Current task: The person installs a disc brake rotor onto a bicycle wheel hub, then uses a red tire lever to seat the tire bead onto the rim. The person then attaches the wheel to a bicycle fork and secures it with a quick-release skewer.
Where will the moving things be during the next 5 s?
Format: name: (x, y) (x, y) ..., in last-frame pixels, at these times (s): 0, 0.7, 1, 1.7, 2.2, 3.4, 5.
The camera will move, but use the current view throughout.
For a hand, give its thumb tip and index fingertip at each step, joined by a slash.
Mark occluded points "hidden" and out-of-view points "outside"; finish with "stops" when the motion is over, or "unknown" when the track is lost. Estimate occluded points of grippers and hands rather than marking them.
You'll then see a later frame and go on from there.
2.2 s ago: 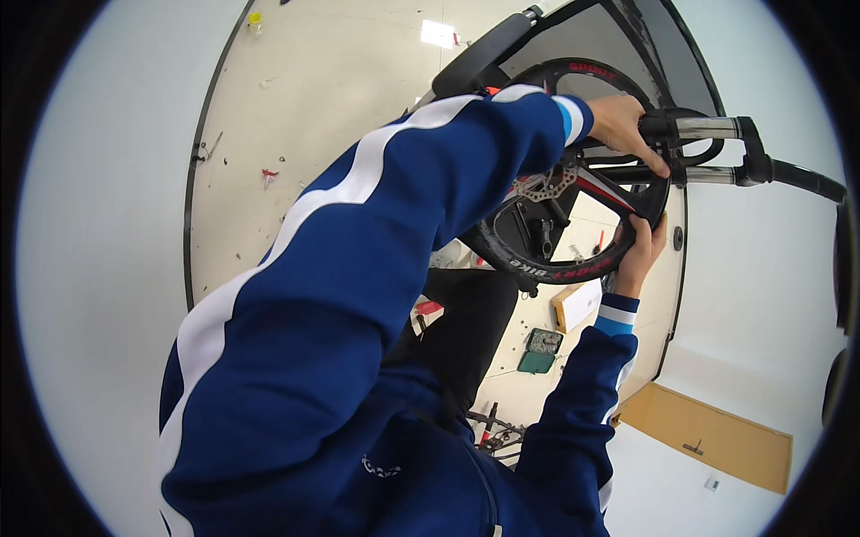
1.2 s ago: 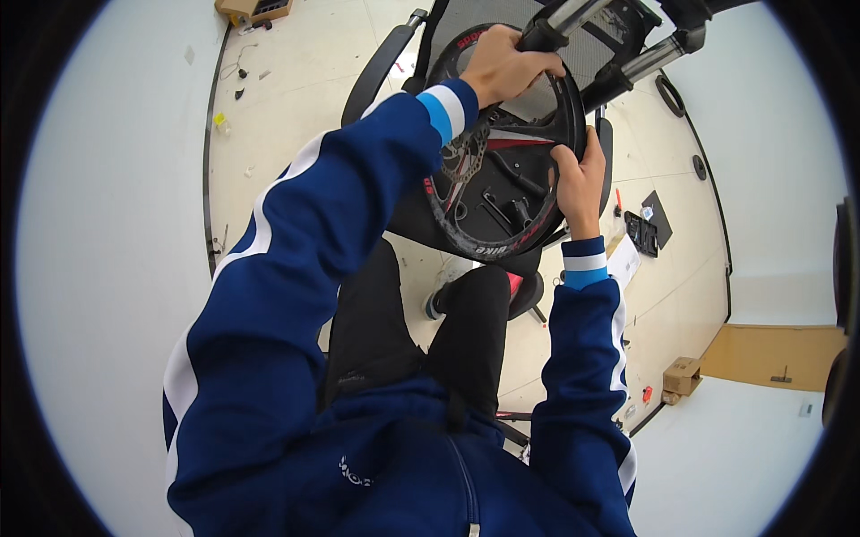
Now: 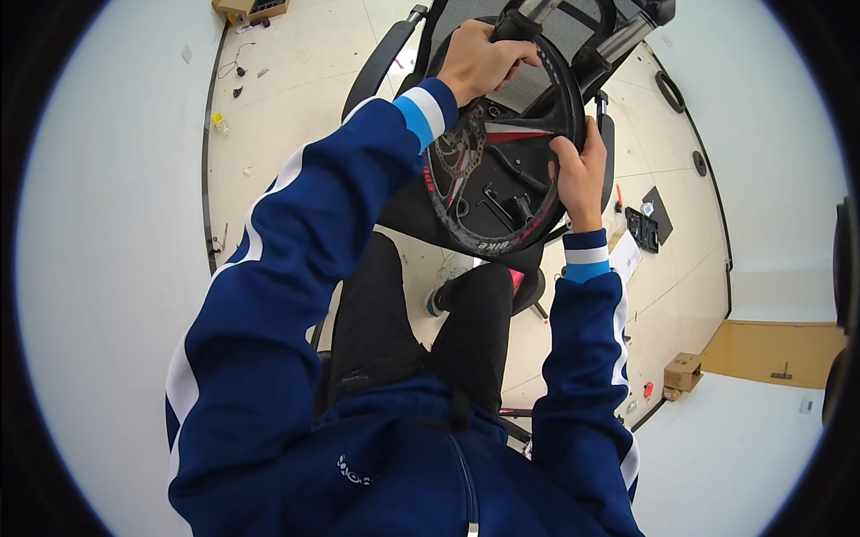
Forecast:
bicycle wheel and suspension fork assembly: (484, 133) (482, 130) (486, 130) (446, 127) (474, 121) (444, 122) (408, 133)
left hand: (533, 57)/(518, 71) (505, 48)/(498, 62) (476, 41)/(470, 60) (374, 36)/(386, 47) (360, 51)/(372, 50) (328, 52)/(342, 65) (332, 38)/(328, 60)
right hand: (556, 139)/(564, 133) (541, 126)/(553, 125) (550, 98)/(541, 116) (500, 75)/(493, 65) (490, 51)/(487, 54) (470, 39)/(460, 39) (453, 129)/(443, 126)

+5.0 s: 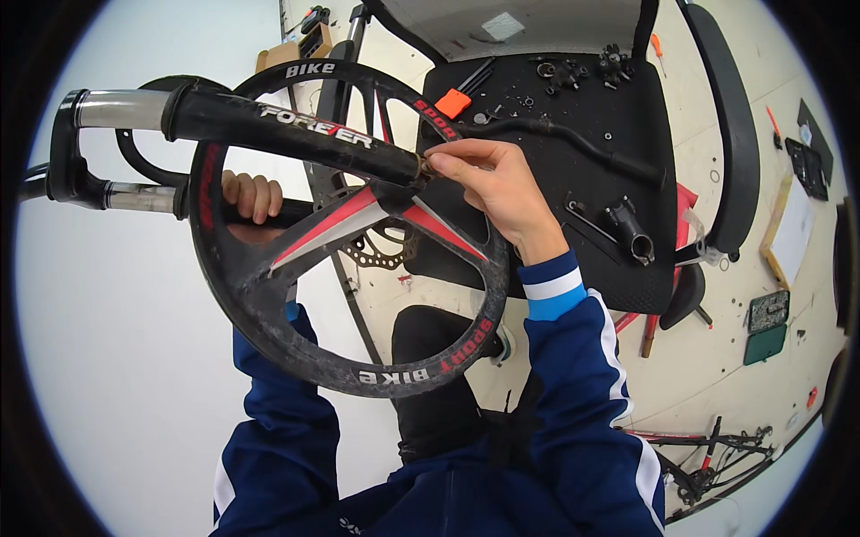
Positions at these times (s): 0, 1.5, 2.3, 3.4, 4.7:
bicycle wheel and suspension fork assembly: (387, 195) (384, 196) (387, 195) (362, 209) (383, 193)
left hand: (204, 196)/(227, 205) (202, 216)/(226, 212) (203, 211)/(228, 212) (200, 210)/(245, 206) (194, 222)/(230, 214)
right hand: (439, 161)/(431, 157) (434, 169)/(432, 158) (440, 167)/(434, 157) (469, 154)/(465, 136) (440, 160)/(431, 143)

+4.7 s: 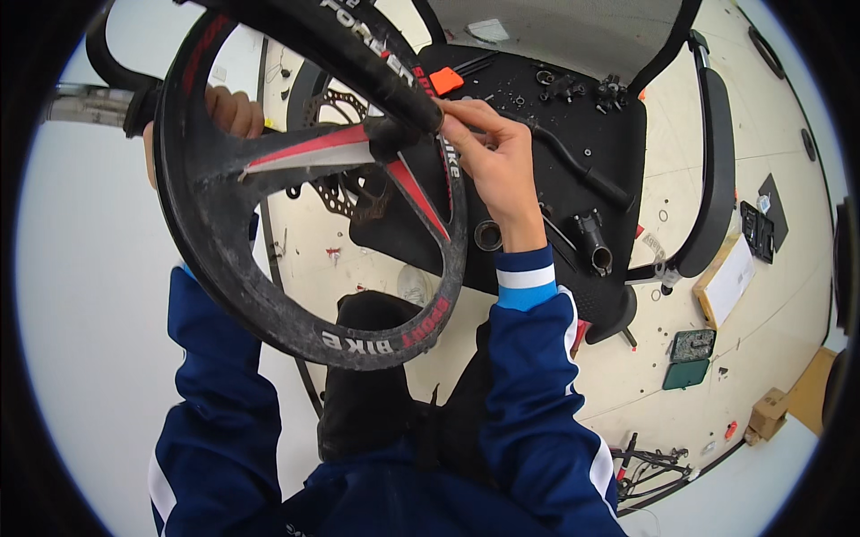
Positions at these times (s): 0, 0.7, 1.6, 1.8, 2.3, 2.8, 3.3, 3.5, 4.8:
bicycle wheel and suspension fork assembly: (379, 140) (382, 141) (379, 140) (366, 140) (339, 143) (370, 145) (388, 138) stops
left hand: (157, 115)/(198, 120) (169, 123)/(191, 130) (170, 102)/(198, 113) (196, 82)/(234, 87) (233, 57)/(291, 54) (376, 168)/(381, 142) (391, 165)/(395, 132) (395, 168)/(392, 124) (238, 79)/(260, 92)
right hand: (442, 125)/(437, 106) (436, 125)/(441, 118) (469, 128)/(465, 108) (439, 124)/(444, 88) outside/(383, 7) outside outside outside (518, 128)/(508, 123)

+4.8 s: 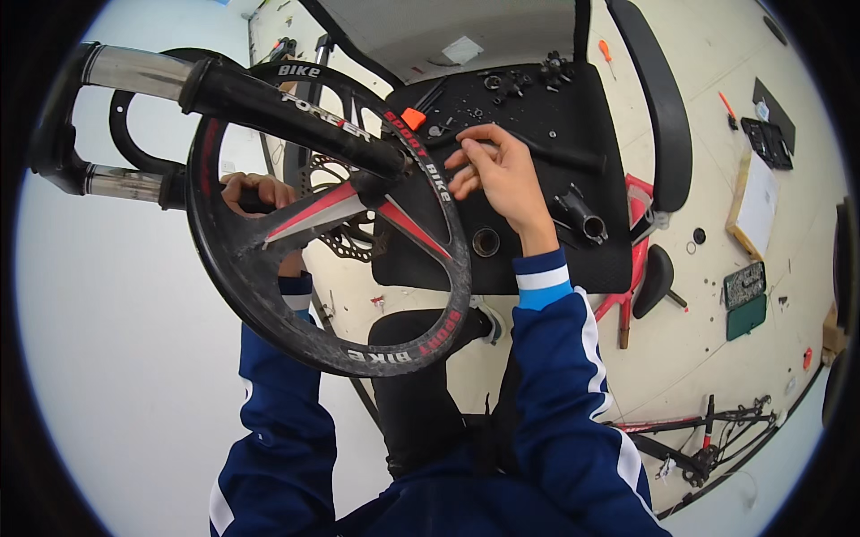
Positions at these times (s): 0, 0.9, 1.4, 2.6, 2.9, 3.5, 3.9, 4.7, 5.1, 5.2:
bicycle wheel and suspension fork assembly: (368, 188) (362, 195) (371, 178) (387, 182) (373, 185) stops
left hand: (235, 180)/(254, 186) (228, 194)/(249, 193) (243, 174)/(259, 179) (254, 145)/(271, 135) (243, 174)/(262, 167) (239, 169)/(255, 167) (237, 173)/(254, 166) stops
right hand: (466, 141)/(460, 140) (423, 153)/(423, 141) (422, 157)/(415, 142) (445, 153)/(443, 139) (431, 161)/(426, 148) (417, 162)/(423, 155) (414, 158)/(425, 160) (414, 158)/(428, 159) (415, 167)/(422, 158) (417, 166)/(422, 159)

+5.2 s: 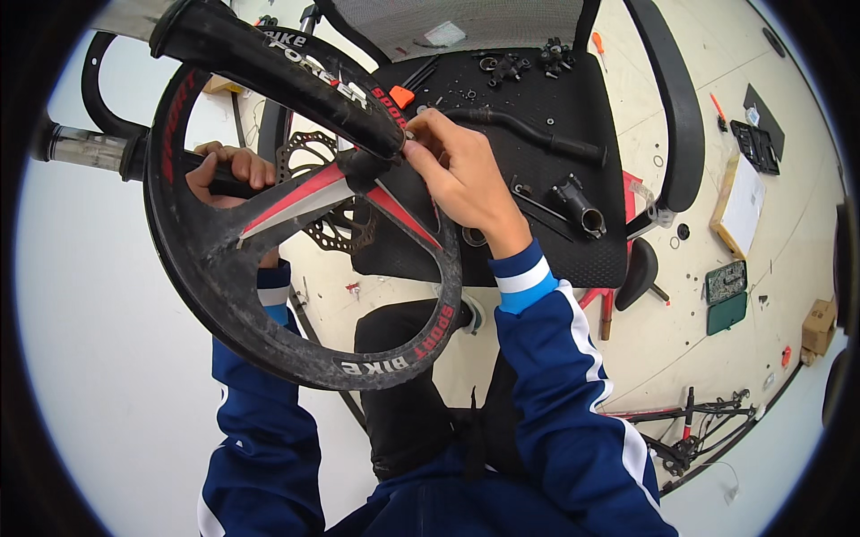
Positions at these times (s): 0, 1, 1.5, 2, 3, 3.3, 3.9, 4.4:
bicycle wheel and suspension fork assembly: (357, 169) (357, 172) (343, 178) (359, 170) (353, 171) (359, 167) (355, 170) (351, 174)
left hand: (206, 160)/(221, 147) (209, 160)/(232, 152) (200, 175)/(221, 162) (205, 169)/(228, 159) (223, 165)/(232, 160) (220, 163)/(237, 149) (203, 162)/(222, 152) (201, 167)/(217, 160)
right hand: (410, 148)/(415, 141) (422, 145)/(416, 129) (405, 142)/(410, 136) (409, 143)/(414, 145) (470, 137)/(421, 130) (484, 152)/(437, 159) (444, 166)/(420, 163) (432, 170)/(404, 155)

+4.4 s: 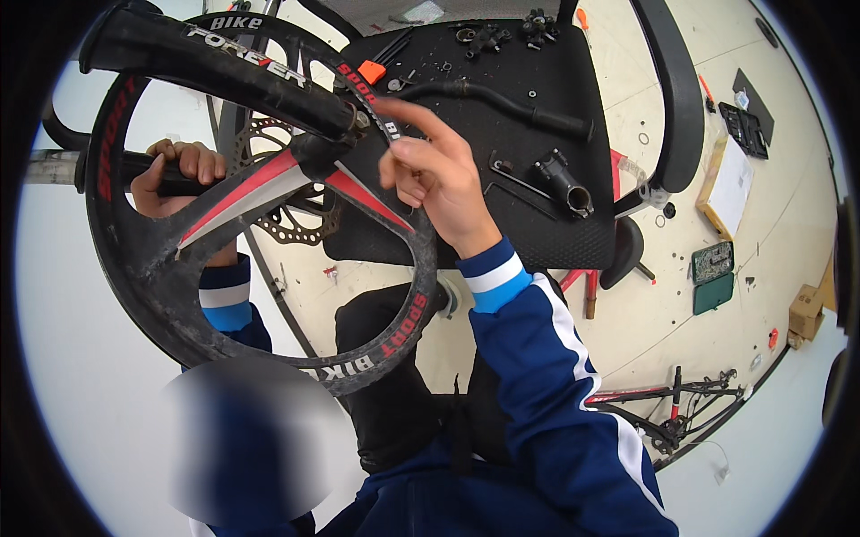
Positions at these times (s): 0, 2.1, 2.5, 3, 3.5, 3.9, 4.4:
right hand: (401, 146)/(371, 132) (368, 108)/(375, 114) (374, 111)/(379, 117) (372, 115)/(377, 115) (374, 113)/(378, 119) (375, 110)/(384, 119) (369, 112)/(377, 115)

